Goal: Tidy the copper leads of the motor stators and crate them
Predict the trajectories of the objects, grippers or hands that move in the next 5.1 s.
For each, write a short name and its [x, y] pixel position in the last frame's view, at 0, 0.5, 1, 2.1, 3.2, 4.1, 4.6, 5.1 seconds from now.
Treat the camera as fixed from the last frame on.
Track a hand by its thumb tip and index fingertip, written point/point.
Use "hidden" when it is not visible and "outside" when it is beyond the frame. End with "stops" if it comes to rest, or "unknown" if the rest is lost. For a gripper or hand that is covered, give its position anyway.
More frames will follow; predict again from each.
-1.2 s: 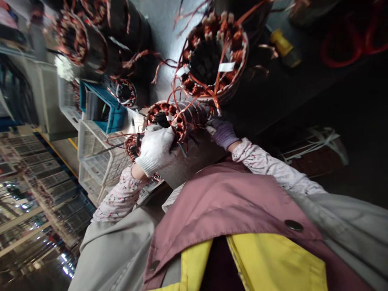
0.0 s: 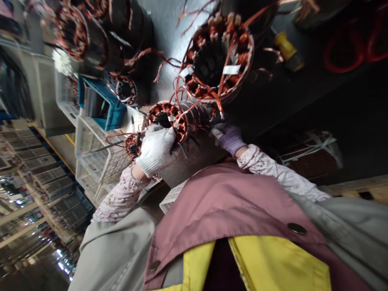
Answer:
left hand: [174, 147]/[175, 139] [175, 148]/[174, 142] [175, 147]/[175, 139] [175, 147]/[174, 140] [173, 145]/[172, 138] [164, 141]/[168, 118] [208, 93]/[227, 78] [212, 92]/[227, 80]
right hand: [211, 130]/[209, 133] [214, 130]/[213, 131] [208, 129]/[209, 131] [210, 129]/[212, 132] [202, 127]/[203, 131] [213, 134]/[215, 126] [214, 119]/[215, 125] [214, 101]/[216, 117]

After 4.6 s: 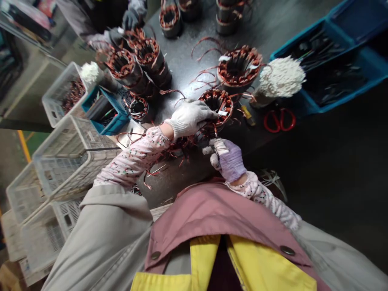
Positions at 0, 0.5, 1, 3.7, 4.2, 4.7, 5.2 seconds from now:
left hand: [207, 123]/[219, 118] [209, 123]/[219, 119] [210, 123]/[216, 119] [193, 183]/[199, 175] [155, 172]/[165, 156] [169, 152]/[174, 133] [173, 150]/[177, 128]
right hand: [211, 138]/[209, 143] [212, 127]/[211, 137] [213, 141]/[212, 144] [203, 140]/[202, 141] [199, 157]/[199, 155] [198, 150]/[199, 150] [197, 150]/[200, 146]

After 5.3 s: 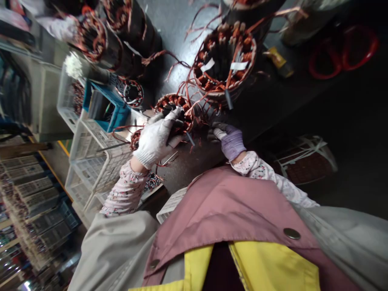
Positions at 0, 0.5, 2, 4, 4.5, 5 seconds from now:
medium copper-wound stator stack: [173, 115] [173, 115] [173, 115] [173, 115] [179, 114] [189, 85]
left hand: [178, 137]/[178, 108] [180, 137]/[179, 108] [181, 137]/[179, 107] [145, 94]/[136, 66] [172, 135]/[161, 98] [148, 126]/[139, 102]

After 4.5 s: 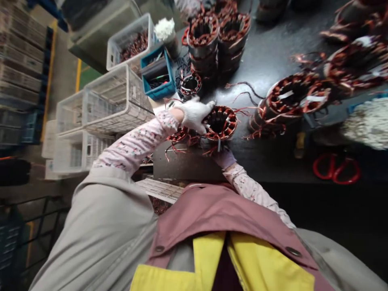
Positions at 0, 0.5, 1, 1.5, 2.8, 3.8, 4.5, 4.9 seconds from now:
medium copper-wound stator stack: [220, 124] [244, 111] stops
small copper-wound stator: [178, 134] [178, 134] [180, 127] [213, 162] [216, 164] [213, 163] [214, 164] [203, 161]
left hand: [201, 133]/[214, 103] [199, 116]/[206, 96] [183, 148]/[183, 136] [211, 180]/[215, 161] [223, 175]/[218, 163] [210, 159]/[207, 155] [221, 182]/[217, 181] [208, 182]/[206, 177]

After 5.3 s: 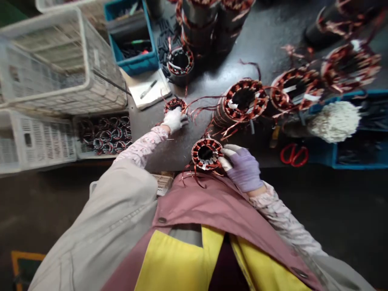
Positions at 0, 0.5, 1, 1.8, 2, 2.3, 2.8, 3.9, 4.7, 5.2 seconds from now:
small copper-wound stator: [176, 108] [186, 111] stops
left hand: [187, 122]/[186, 117] [211, 159]/[210, 147] [202, 157]/[200, 140] [194, 151]/[189, 157] [195, 156]/[190, 160] [206, 172]/[205, 156] [225, 144]/[216, 152] [212, 152]/[215, 152] [213, 152]/[219, 147] [222, 155]/[214, 157]
right hand: [220, 157]/[219, 152] [216, 153]/[214, 152] [218, 160]/[212, 150] [203, 169]/[201, 168] [200, 160]/[201, 159] [221, 167]/[214, 157] [220, 166]/[214, 155] [222, 153]/[225, 152] [222, 154]/[226, 154] [265, 140]/[273, 138]

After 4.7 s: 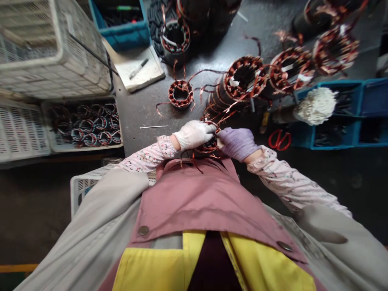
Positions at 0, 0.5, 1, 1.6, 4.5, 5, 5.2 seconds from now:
small copper-wound stator: [206, 139] [213, 135] [214, 136] [213, 136] [179, 85] stops
yellow-handled screwdriver: [265, 120] [264, 118] [251, 146] [231, 159] hidden hidden hidden
left hand: [210, 136]/[214, 132] [221, 136]/[212, 140] [211, 134]/[212, 135] [209, 133]/[212, 135] [183, 107]/[185, 104] [205, 130]/[204, 131] [200, 133]/[197, 134]
right hand: [219, 137]/[221, 138] [255, 126]/[261, 125] [252, 146]/[248, 135] [229, 159]/[224, 150] [195, 128]/[195, 126] [205, 150]/[204, 138] [203, 148]/[201, 137]

